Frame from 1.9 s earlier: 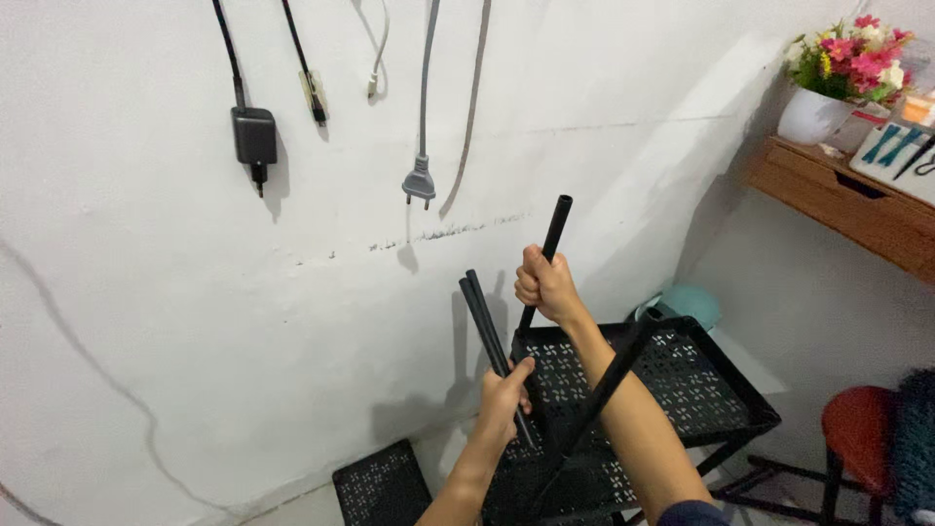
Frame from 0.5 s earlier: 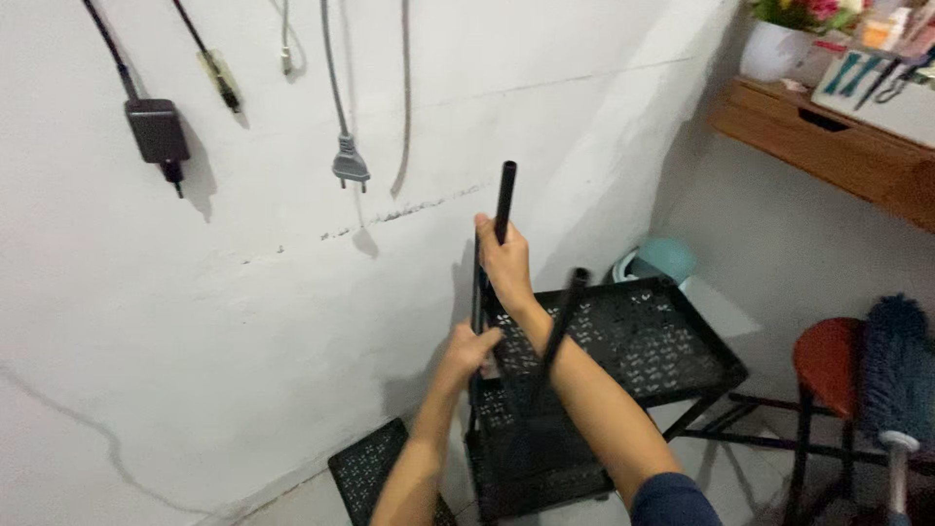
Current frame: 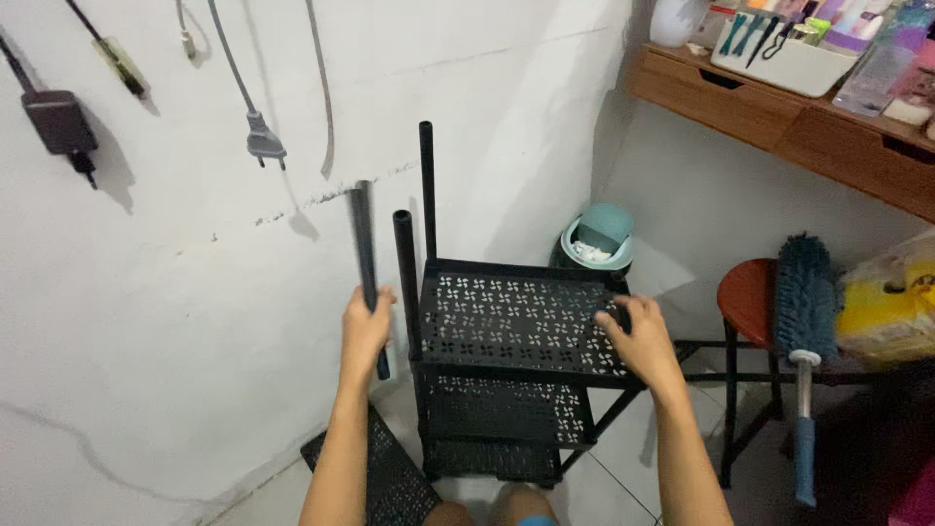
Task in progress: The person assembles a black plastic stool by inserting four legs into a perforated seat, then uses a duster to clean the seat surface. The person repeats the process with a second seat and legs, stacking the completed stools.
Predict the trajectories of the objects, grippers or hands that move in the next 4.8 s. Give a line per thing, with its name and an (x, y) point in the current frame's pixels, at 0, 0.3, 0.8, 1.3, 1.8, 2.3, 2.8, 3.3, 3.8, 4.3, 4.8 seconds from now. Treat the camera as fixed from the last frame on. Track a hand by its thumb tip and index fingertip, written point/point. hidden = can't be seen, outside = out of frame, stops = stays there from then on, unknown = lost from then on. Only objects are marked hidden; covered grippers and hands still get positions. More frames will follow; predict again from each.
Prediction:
black plastic tube leg: (373, 275) (345, 303) (563, 279) (730, 219) (662, 205) (651, 200) stops
black plastic tube leg: (365, 281) (336, 320) (540, 304) (581, 235) (566, 248) (569, 247) (564, 247) (592, 214) (751, 275) (708, 282) (701, 294)
left hand: (386, 288)/(388, 300) (385, 331)/(394, 347) (565, 340)/(567, 362) (569, 264)/(569, 258) (547, 276)/(555, 262) (549, 276)/(555, 260) (547, 275)/(553, 261) (578, 253)/(579, 226) (630, 397)/(642, 318) (626, 380)/(640, 328) (630, 380)/(644, 326)
right hand: (597, 316)/(616, 300) (616, 293)/(622, 284) (569, 313)/(543, 312) (725, 202)/(711, 223) (645, 199)/(643, 218) (636, 202)/(635, 229) (629, 208)/(634, 230) (661, 220)/(672, 199) (787, 238)/(756, 243) (730, 252)/(709, 269) (702, 266)/(690, 282)

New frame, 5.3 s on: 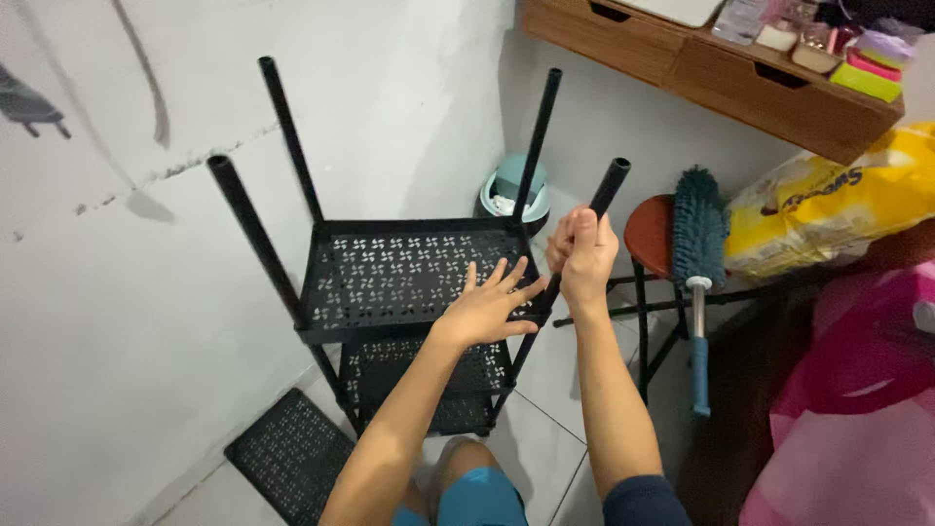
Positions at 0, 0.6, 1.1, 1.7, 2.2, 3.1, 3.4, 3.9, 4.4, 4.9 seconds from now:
black plastic tube leg: (581, 238) (574, 265) (574, 265) (574, 265) (574, 265) (574, 265) hidden hidden hidden hidden
black perforated plastic tray: (292, 454) (292, 454) (314, 482) outside outside (441, 378) (450, 329) (514, 58) outside (489, 64)
left hand: (537, 334)/(547, 280) (327, 484)/(313, 468) outside outside outside (262, 420)/(231, 336) (258, 380)/(220, 283) (187, 156)/(194, 107) (225, 8)/(235, 8) (291, 167)/(283, 153)
right hand: (590, 214)/(575, 235) (439, 408)/(448, 395) (418, 482)/(417, 479) (417, 443)/(418, 437) (418, 472)/(420, 450) (636, 320)/(616, 293) (692, 282)/(651, 262) (755, 108)/(707, 99) outside (643, 123)/(628, 118)

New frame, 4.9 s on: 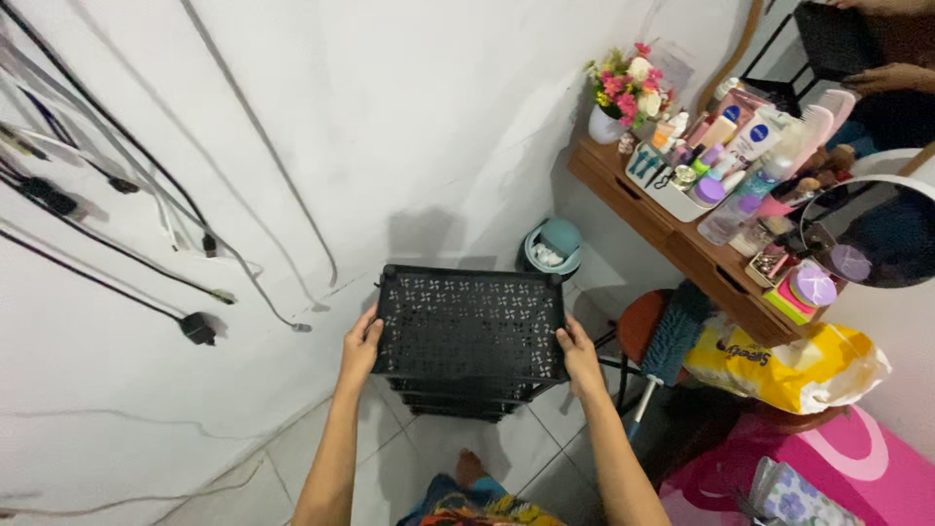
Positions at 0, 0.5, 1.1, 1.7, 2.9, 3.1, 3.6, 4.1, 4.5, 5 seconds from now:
black perforated plastic tray: (470, 324) (472, 315) (472, 318) (479, 324) (478, 343) (478, 334) (480, 334) (478, 329) stops
left hand: (380, 322)/(376, 305) (383, 318)/(377, 308) (384, 323)/(387, 315) (374, 357)/(388, 356) (389, 345)/(395, 361) (389, 334)/(396, 353) (389, 338)/(394, 359) (390, 341)/(400, 359) (391, 338)/(400, 356) (402, 300)/(395, 295)
right hand: (558, 330)/(560, 313) (547, 354)/(544, 346) (549, 352)/(550, 349) (435, 371)/(436, 348) (374, 283)/(389, 282) (377, 280)/(406, 294) (389, 282)/(409, 292) (385, 282)/(401, 298) (388, 280)/(406, 300) (392, 282)/(402, 287)

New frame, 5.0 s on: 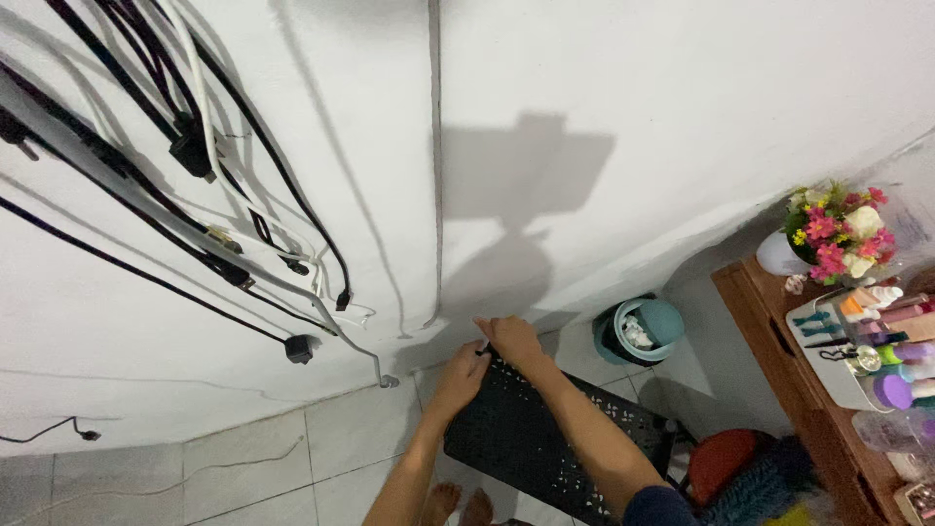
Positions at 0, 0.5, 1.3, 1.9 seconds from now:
left hand: (483, 358)/(478, 344) (490, 345)/(487, 337) (489, 342)/(481, 338) (488, 421)/(457, 380)
right hand: (479, 327)/(485, 330) (491, 338)/(493, 343) (493, 339)/(494, 332) (503, 324)/(505, 322)

